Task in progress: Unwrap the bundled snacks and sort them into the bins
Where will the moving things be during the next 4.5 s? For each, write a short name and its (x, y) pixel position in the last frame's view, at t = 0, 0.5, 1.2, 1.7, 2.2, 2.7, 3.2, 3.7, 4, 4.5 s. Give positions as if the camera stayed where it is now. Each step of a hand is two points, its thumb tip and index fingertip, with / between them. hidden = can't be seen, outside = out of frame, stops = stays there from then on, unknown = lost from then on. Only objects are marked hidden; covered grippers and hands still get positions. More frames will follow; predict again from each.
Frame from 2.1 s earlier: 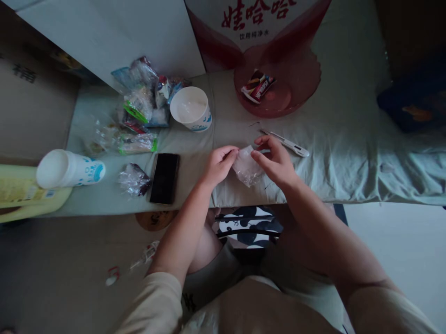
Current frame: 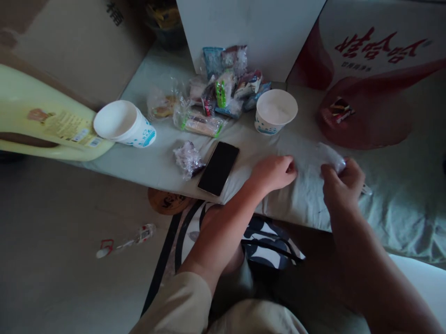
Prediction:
small crumpled clear plastic wrapper: (330, 158) (266, 108) hidden hidden (277, 109) stops
green-edged cracker packet: (223, 90) (223, 90) (223, 90) (229, 82) (355, 111) (316, 143) (306, 143) (300, 148) (300, 150) (295, 156)
large clear cling film sheet: hidden hidden hidden hidden (380, 112) (324, 142) (319, 142) (308, 149) (308, 150) (297, 155)
white utility knife: (366, 189) (366, 189) (366, 189) (366, 189) (366, 189) (366, 189) (349, 166) (332, 163) (326, 165) (354, 172)
left hand: (294, 171)/(291, 172) (295, 169)/(293, 173) (298, 170)/(296, 174) (300, 170)/(297, 171) (296, 169)/(295, 172) (338, 168)/(318, 156) (316, 153)/(296, 138) (308, 155)/(296, 128) (305, 156)/(294, 129) (290, 160)/(293, 149)
right hand: (324, 166)/(332, 170) (276, 110)/(273, 109) (240, 89)/(231, 69) (226, 96)/(225, 94) (283, 144)/(289, 132) (325, 181)/(324, 169) (351, 174)/(346, 171) (337, 171)/(323, 162) (336, 171)/(324, 163) (331, 173)/(330, 160)

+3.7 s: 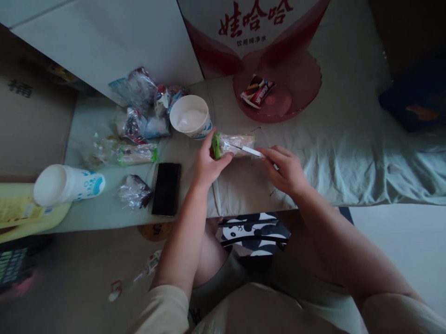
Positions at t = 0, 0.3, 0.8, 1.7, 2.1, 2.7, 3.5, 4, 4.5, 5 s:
green-edged cracker packet: (233, 145) (233, 146) (236, 152) (239, 161) (241, 152) (242, 154) (243, 156) (243, 166) stops
large clear cling film sheet: (236, 144) (235, 145) (234, 151) (227, 156) (244, 152) (239, 153) (242, 156) (247, 170) (245, 174) (246, 168)
white utility knife: (255, 152) (260, 152) (287, 148) (303, 149) stops
left hand: (234, 152)/(218, 128) (231, 154)/(217, 130) (231, 158)/(227, 147) (226, 150)/(219, 148) (206, 152)/(205, 148) (220, 154)/(219, 155) (228, 165)/(227, 166) (233, 181)/(227, 181) (224, 185)/(219, 180) (227, 180)/(227, 171)
right hand: (261, 158)/(252, 152) (268, 156)/(260, 150) (266, 158)/(263, 145) (250, 166)/(245, 154) (287, 147)/(281, 145) (269, 156)/(265, 154) (266, 162)/(263, 164) (255, 190)/(253, 187) (261, 186)/(272, 193) (266, 172)/(263, 166)

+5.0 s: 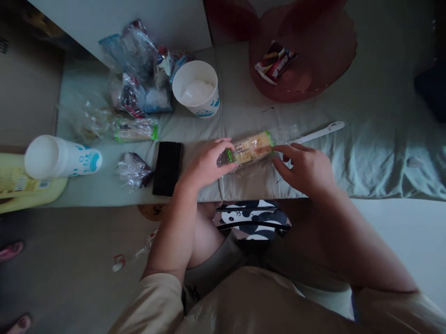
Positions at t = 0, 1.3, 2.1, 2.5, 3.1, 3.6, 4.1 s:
green-edged cracker packet: (250, 148) (259, 145) (245, 155) (253, 161) (258, 152) (250, 146) (277, 143)
large clear cling film sheet: (254, 151) (266, 146) (232, 150) (244, 145) (244, 139) (235, 129) (237, 137)
left hand: (232, 163)/(233, 154) (250, 157)/(242, 160) (217, 138)/(212, 139) (225, 129)/(223, 146) (241, 162)/(232, 140) (245, 145)/(228, 147) (233, 159)/(227, 156)
right hand: (275, 157)/(272, 150) (264, 168)/(256, 169) (257, 166)/(243, 148) (261, 165)/(247, 145) (259, 164)/(252, 137) (259, 160)/(249, 136) (261, 153)/(261, 133)

